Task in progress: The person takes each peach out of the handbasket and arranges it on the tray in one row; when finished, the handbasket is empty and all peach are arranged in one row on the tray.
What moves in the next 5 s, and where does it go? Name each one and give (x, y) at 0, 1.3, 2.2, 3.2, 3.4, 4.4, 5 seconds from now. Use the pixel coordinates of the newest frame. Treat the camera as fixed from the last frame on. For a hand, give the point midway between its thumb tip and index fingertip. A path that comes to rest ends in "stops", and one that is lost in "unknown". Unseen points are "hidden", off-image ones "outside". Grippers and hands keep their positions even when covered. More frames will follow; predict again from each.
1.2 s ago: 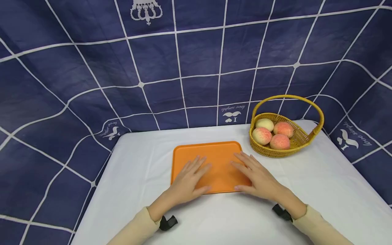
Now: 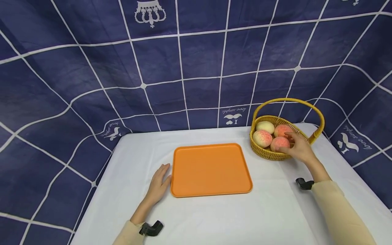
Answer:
pink peach: (280, 144) (280, 144) (272, 141) (214, 144) (206, 147) (183, 162) (182, 163)
right hand: (282, 141) (282, 142) (273, 139) (211, 144) (202, 146) (178, 162) (178, 164)

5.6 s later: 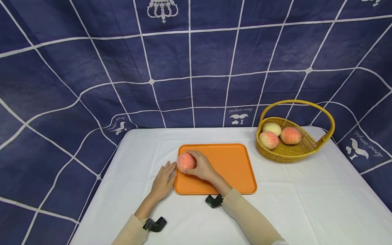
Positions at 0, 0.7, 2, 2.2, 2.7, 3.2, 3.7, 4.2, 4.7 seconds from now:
cream and pink peach: (268, 140) (268, 140) (269, 138) (272, 137) (258, 139) (226, 146) (209, 156) (205, 160) (204, 160)
right hand: (182, 163) (223, 144) (270, 137) (273, 135) (259, 137) (224, 146) (205, 156) (202, 160) (200, 160)

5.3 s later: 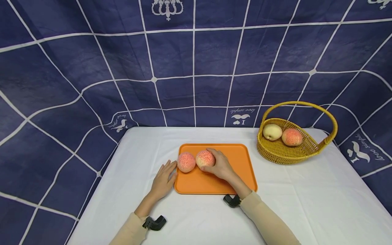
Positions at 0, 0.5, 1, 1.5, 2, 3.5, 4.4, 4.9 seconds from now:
orange-pink peach: (292, 137) (292, 137) (292, 137) (292, 137) (291, 136) (266, 142) (227, 158) (225, 160)
right hand: (202, 159) (207, 156) (235, 142) (292, 128) (294, 133) (267, 142) (225, 159) (223, 161)

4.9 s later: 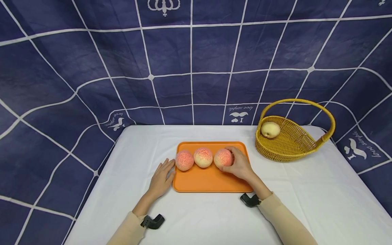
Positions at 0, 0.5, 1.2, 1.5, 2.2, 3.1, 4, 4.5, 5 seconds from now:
pale yellow blushed peach: (270, 129) (270, 129) (270, 129) (270, 129) (270, 129) (270, 130) (273, 134) (254, 147) (244, 158)
right hand: (221, 160) (220, 160) (220, 160) (226, 155) (280, 120) (274, 127) (276, 134) (254, 147) (244, 159)

